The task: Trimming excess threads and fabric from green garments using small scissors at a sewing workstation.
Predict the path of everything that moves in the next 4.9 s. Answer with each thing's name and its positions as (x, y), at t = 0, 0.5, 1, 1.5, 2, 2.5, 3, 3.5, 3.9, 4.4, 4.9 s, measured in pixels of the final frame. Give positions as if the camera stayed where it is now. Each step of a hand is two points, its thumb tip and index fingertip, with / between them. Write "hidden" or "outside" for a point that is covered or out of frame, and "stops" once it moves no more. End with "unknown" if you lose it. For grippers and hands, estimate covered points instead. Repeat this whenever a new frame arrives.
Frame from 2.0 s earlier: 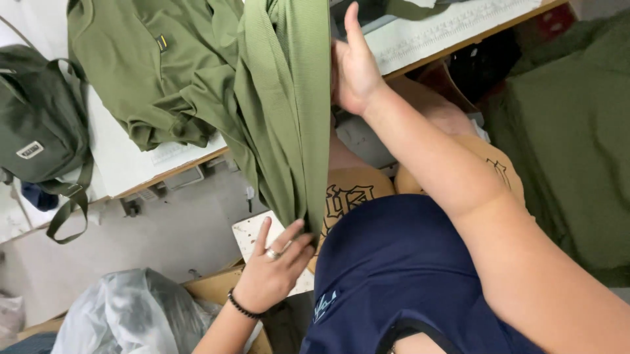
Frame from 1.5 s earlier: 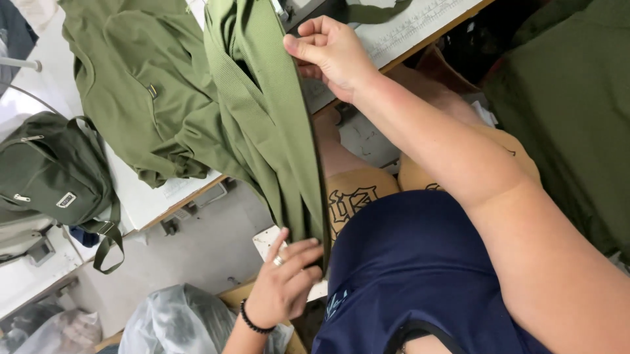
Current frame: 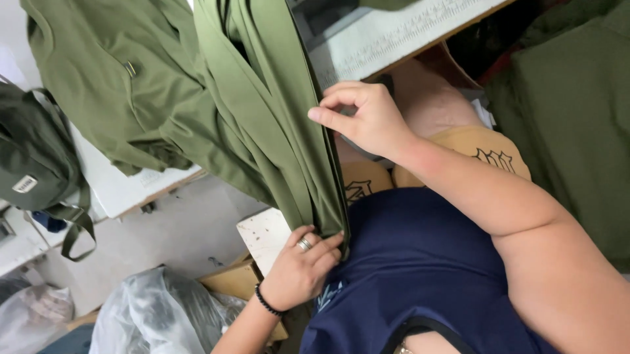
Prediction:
olive green sweatshirt with small label: (197, 88) (213, 144) (219, 148) (208, 116) (190, 84) (193, 75) (216, 127) (212, 131) (200, 109) (193, 82) (182, 73)
left hand: (327, 257)/(338, 256) (314, 277)/(320, 271) (329, 268)/(333, 263) (350, 263)/(349, 257) (344, 247)/(348, 242) (354, 227)/(352, 219) (345, 234)/(344, 223) (346, 241)/(344, 232) (352, 236)/(348, 229) (351, 218)/(347, 213) (341, 174)/(338, 168)
right hand: (311, 112)/(320, 117) (316, 135)/(316, 138) (312, 136)/(312, 136) (320, 113)/(341, 102) outside (301, 56)/(327, 34) (337, 148)/(352, 129) (338, 147)/(341, 139) (333, 135)/(346, 131) (276, 2)/(304, 5) (286, 10)/outside

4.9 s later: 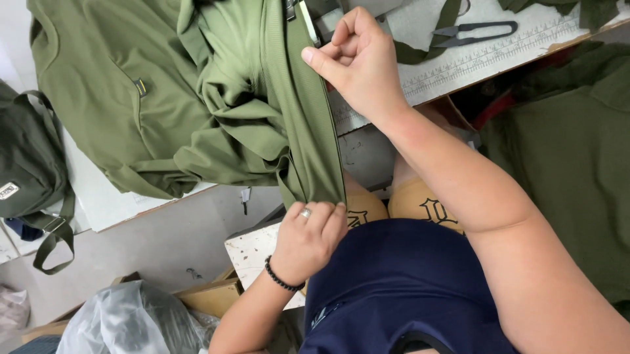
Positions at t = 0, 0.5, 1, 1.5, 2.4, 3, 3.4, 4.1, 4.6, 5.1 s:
olive green sweatshirt with small label: (197, 103) (187, 111) (186, 128) (189, 127) (178, 104) (165, 97) (168, 96) (159, 96) stops
left hand: (345, 213)/(342, 206) (331, 191)/(327, 186) (329, 192)/(327, 186) (333, 191)/(330, 184) (322, 160)/(325, 158) (305, 77)/(303, 99) (292, 37)/(288, 45) (290, 92)/(297, 103) (314, 80)/(289, 72) (285, 34)/(264, 28)
right hand: (308, 52)/(339, 47) (328, 124)/(352, 108) (332, 149)/(351, 133) (337, 145)/(360, 134) (305, 55)/(337, 51) (305, 53)/(340, 40) (272, 180)/(271, 164) (305, 57)/(325, 43) (310, 63)/(329, 54) (300, 74)/(328, 14)

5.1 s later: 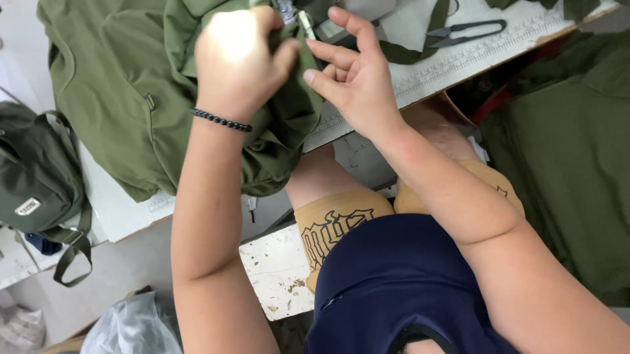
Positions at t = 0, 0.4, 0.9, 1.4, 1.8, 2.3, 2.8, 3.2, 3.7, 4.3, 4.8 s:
olive green sweatshirt with small label: (177, 98) (174, 93) (173, 96) (180, 96) (178, 95) (178, 93) (178, 92) (172, 97) (165, 114) stops
left hand: (291, 39)/(272, 34) (274, 22)/(279, 25) (275, 26)/(278, 32) (290, 38)/(291, 31) (297, 62)/(299, 62) (303, 75)/(298, 77) (286, 41)/(290, 35) (288, 47)/(293, 36) (285, 56)/(279, 57) (254, 19)/(251, 29) (311, 75)/(286, 60)
right hand: (307, 75)/(331, 18) (303, 67)/(326, 12) (303, 66)/(324, 17) (305, 71)/(320, 24) (317, 84)/(328, 64) (320, 84)/(313, 68) (311, 64)/(315, 63) (296, 41)/outside (297, 34)/(326, 12) (305, 21)/(340, 22) (309, 83)/(332, 61)

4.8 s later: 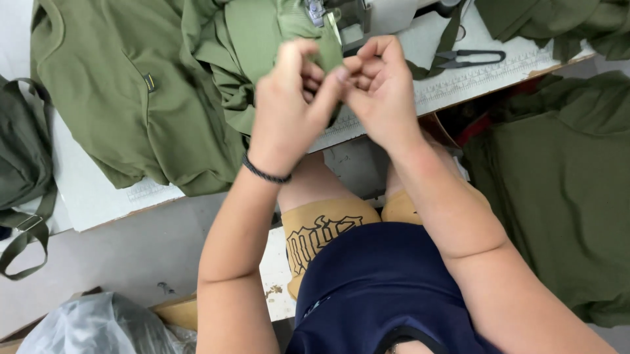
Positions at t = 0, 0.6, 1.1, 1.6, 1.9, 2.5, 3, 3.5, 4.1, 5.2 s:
olive green sweatshirt with small label: (182, 88) (201, 70) (198, 61) (204, 64) (205, 68) (189, 73) (196, 72) (190, 75) (182, 66) (177, 81)
black thread snips: (469, 58) (469, 58) (469, 58) (469, 58) (469, 58) (469, 58) (489, 52) (411, 37) (353, 43) (348, 48)
left hand: (337, 68)/(314, 50) (312, 27)/(304, 20) (302, 7)/(297, 20) (310, 31)/(307, 26) (323, 59)/(325, 59) (321, 37)/(310, 27) (316, 26)/(310, 17) (310, 30)/(314, 14) (308, 37)/(310, 21) (308, 37)/(307, 23)
right hand: (330, 77)/(357, 59) (331, 81)/(358, 63) (326, 70)/(349, 38) (330, 75)/(353, 44) (339, 86)/(355, 58) (329, 63)/(352, 54) (452, 58)/(464, 36) (396, 27)/(385, 23) (339, 37)/(332, 20) (334, 46)/(325, 31)

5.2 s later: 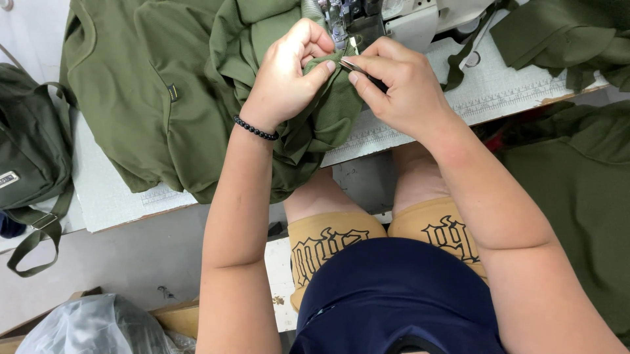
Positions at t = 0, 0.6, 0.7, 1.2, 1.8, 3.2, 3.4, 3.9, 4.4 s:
olive green sweatshirt with small label: (202, 98) (202, 99) (200, 100) (195, 102) (190, 111) stops
black thread snips: (366, 76) (363, 79) (363, 77) (357, 72) (354, 69) (346, 81) (345, 78) (347, 81) (348, 82)
right hand: (353, 73)/(345, 60) (352, 73)/(343, 62) (350, 70)/(343, 61) (355, 62)/(345, 65) (343, 70)/(348, 62) (342, 74)/(333, 65) stops

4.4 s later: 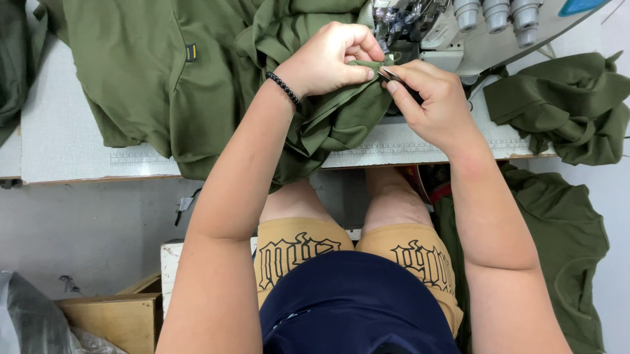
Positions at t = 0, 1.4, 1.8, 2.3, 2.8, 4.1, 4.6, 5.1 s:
olive green sweatshirt with small label: (222, 79) (223, 80) (222, 80) (222, 78) (229, 78) (237, 74) (240, 73) (251, 63)
black thread snips: (405, 87) (401, 77) (433, 69) (406, 82) (423, 80) (420, 85) (405, 89) (399, 87)
left hand: (371, 73)/(380, 61) (374, 72)/(367, 55) (375, 72)/(367, 55) (374, 73)/(366, 55) (374, 72)/(371, 55) (375, 72)/(375, 54) stops
right hand: (390, 82)/(381, 70) (386, 67)/(392, 64) (413, 71)/(415, 80) (391, 71)/(396, 74) (417, 77)/(406, 61) (408, 73)/(402, 63) (395, 84)/(389, 63) (392, 84)/(390, 65)

